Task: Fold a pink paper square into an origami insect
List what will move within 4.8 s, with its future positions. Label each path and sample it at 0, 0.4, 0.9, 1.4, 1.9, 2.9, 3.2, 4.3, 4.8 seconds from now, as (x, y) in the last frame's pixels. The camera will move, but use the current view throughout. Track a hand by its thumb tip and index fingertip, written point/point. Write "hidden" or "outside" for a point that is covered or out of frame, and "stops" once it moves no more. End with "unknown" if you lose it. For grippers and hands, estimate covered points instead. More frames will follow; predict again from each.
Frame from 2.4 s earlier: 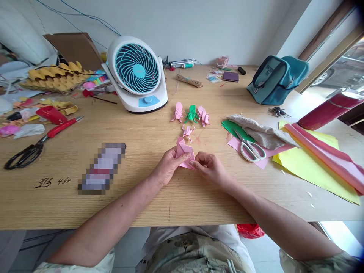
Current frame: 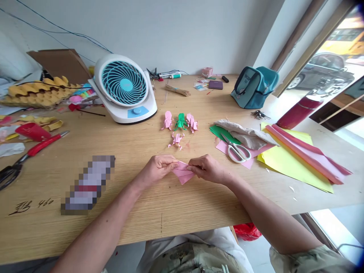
pink folded origami paper: (183, 173) (183, 170) (180, 168) (177, 158) (182, 170) (181, 162) (182, 164) (185, 167) (186, 164)
left hand: (181, 166)/(182, 169) (178, 163)/(178, 167) (176, 159)/(179, 154) (179, 158)/(179, 155) (184, 172)/(184, 170) (185, 166)/(184, 157) (182, 171)/(184, 155) (180, 165)/(183, 159) (180, 165)/(182, 158)
right hand: (188, 168)/(198, 175) (188, 166)/(196, 173) (187, 168)/(199, 175) (184, 163)/(192, 174) (183, 164)/(187, 164) (191, 162)/(184, 158) (188, 167)/(186, 164) (191, 158)/(194, 159) (187, 160)/(190, 159)

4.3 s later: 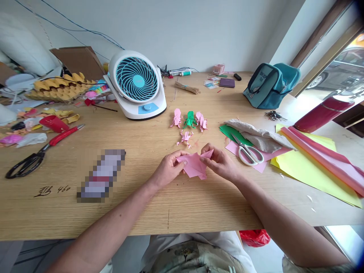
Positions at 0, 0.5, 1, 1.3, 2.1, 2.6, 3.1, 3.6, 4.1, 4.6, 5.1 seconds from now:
pink folded origami paper: (194, 165) (195, 162) (197, 164) (195, 165) (189, 170) (191, 167) (195, 163) (198, 162) (201, 161) (195, 169) (197, 167)
left hand: (188, 163)/(192, 157) (189, 163)/(191, 156) (190, 168)/(198, 157) (192, 170)/(198, 162) (196, 167)/(194, 160) (193, 162)/(193, 156) (194, 165)/(192, 155) (200, 169)/(198, 173) (204, 175)/(201, 175) (193, 163)/(186, 171) (199, 170)/(194, 180)
right hand: (200, 157)/(203, 158) (197, 158)/(199, 157) (200, 153)/(203, 155) (200, 154)/(199, 157) (196, 165)/(189, 166) (198, 161)/(192, 157) (195, 158)/(196, 161) (198, 155)/(199, 161) (200, 153)/(202, 160) (192, 163)/(195, 167) (195, 160)/(199, 165)

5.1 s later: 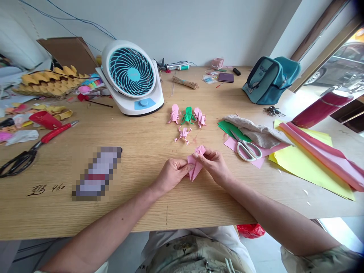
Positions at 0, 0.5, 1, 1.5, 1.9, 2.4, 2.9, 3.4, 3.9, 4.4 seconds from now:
pink folded origami paper: (195, 164) (195, 162) (198, 158) (194, 165) (187, 158) (185, 157) (188, 156) (189, 154) (190, 160) (190, 158)
left hand: (197, 166)/(192, 176) (202, 172)/(200, 176) (202, 173)/(200, 178) (195, 160)/(194, 158) (186, 153)/(182, 149) (185, 151)/(182, 152) (186, 153)/(186, 150) (185, 152)/(185, 148) (187, 153)/(186, 152) (186, 154)/(183, 155)
right hand: (193, 156)/(197, 161) (193, 155)/(198, 161) (197, 150)/(199, 157) (191, 157)/(193, 161) (198, 151)/(196, 142) (196, 163)/(187, 155) (197, 158)/(191, 154) (197, 156)/(192, 149) (199, 155)/(195, 154) (197, 152)/(199, 154)

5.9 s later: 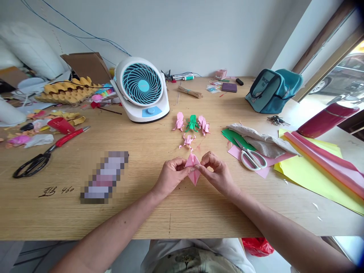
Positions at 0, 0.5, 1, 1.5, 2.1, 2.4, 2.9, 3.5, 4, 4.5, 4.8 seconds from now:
pink folded origami paper: (193, 169) (190, 167) (192, 170) (191, 170) (193, 178) (196, 179) (192, 166) (193, 166) (195, 169) stops
left hand: (198, 168)/(192, 172) (194, 164)/(192, 165) (197, 169)/(196, 167) (196, 168)/(194, 168) (195, 173)/(189, 177) (198, 175)/(189, 178) (197, 168)/(197, 168) (197, 169)/(196, 166) (193, 162)/(190, 174) (187, 155)/(185, 165) (197, 168)/(192, 172)
right hand: (196, 166)/(203, 170) (196, 165)/(197, 169) (194, 170)/(200, 174) (196, 168)/(199, 176) (197, 171)/(199, 171) (203, 161)/(203, 164) (189, 177)/(197, 180) (189, 176)/(196, 181) (190, 178)/(205, 183) stops

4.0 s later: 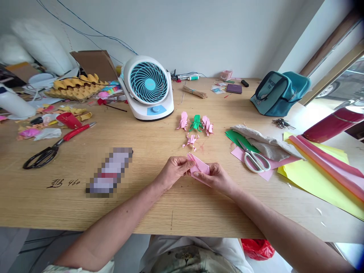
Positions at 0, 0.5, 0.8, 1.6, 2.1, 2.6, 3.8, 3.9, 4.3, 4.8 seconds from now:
left hand: (197, 161)/(193, 172) (191, 154)/(189, 164) (201, 167)/(195, 170) (204, 169)/(198, 164) (200, 165)/(197, 166) (200, 165)/(191, 171) (199, 165)/(195, 157) (198, 162)/(194, 158) (199, 163)/(197, 165) (206, 159)/(197, 163)
right hand: (193, 176)/(207, 182) (194, 175)/(209, 181) (194, 174)/(210, 180) (193, 172)/(201, 179) (198, 167)/(200, 177) (192, 175)/(197, 180) (201, 171)/(201, 171) (200, 171)/(202, 171) (202, 162)/(205, 163) (203, 157)/(204, 161)

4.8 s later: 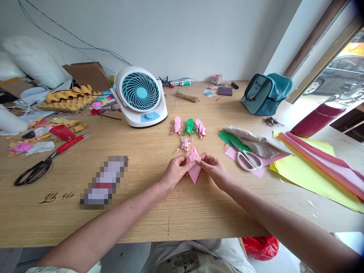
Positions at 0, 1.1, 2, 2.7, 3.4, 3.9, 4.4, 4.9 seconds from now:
pink folded origami paper: (194, 165) (194, 165) (193, 159) (182, 150) (200, 177) (197, 173) (191, 159) (190, 156)
left hand: (199, 163)/(191, 167) (199, 163)/(196, 164) (196, 160)/(191, 164) (184, 150)/(180, 155) (199, 180)/(204, 178) (197, 176)/(202, 175) (194, 160)/(191, 163) (192, 158)/(191, 161)
right hand: (195, 161)/(198, 164) (199, 163)/(199, 165) (191, 177)/(196, 184) (192, 172)/(192, 180) (200, 163)/(193, 166) (201, 164)/(194, 164) (194, 173)/(190, 172) (192, 173)/(195, 178)

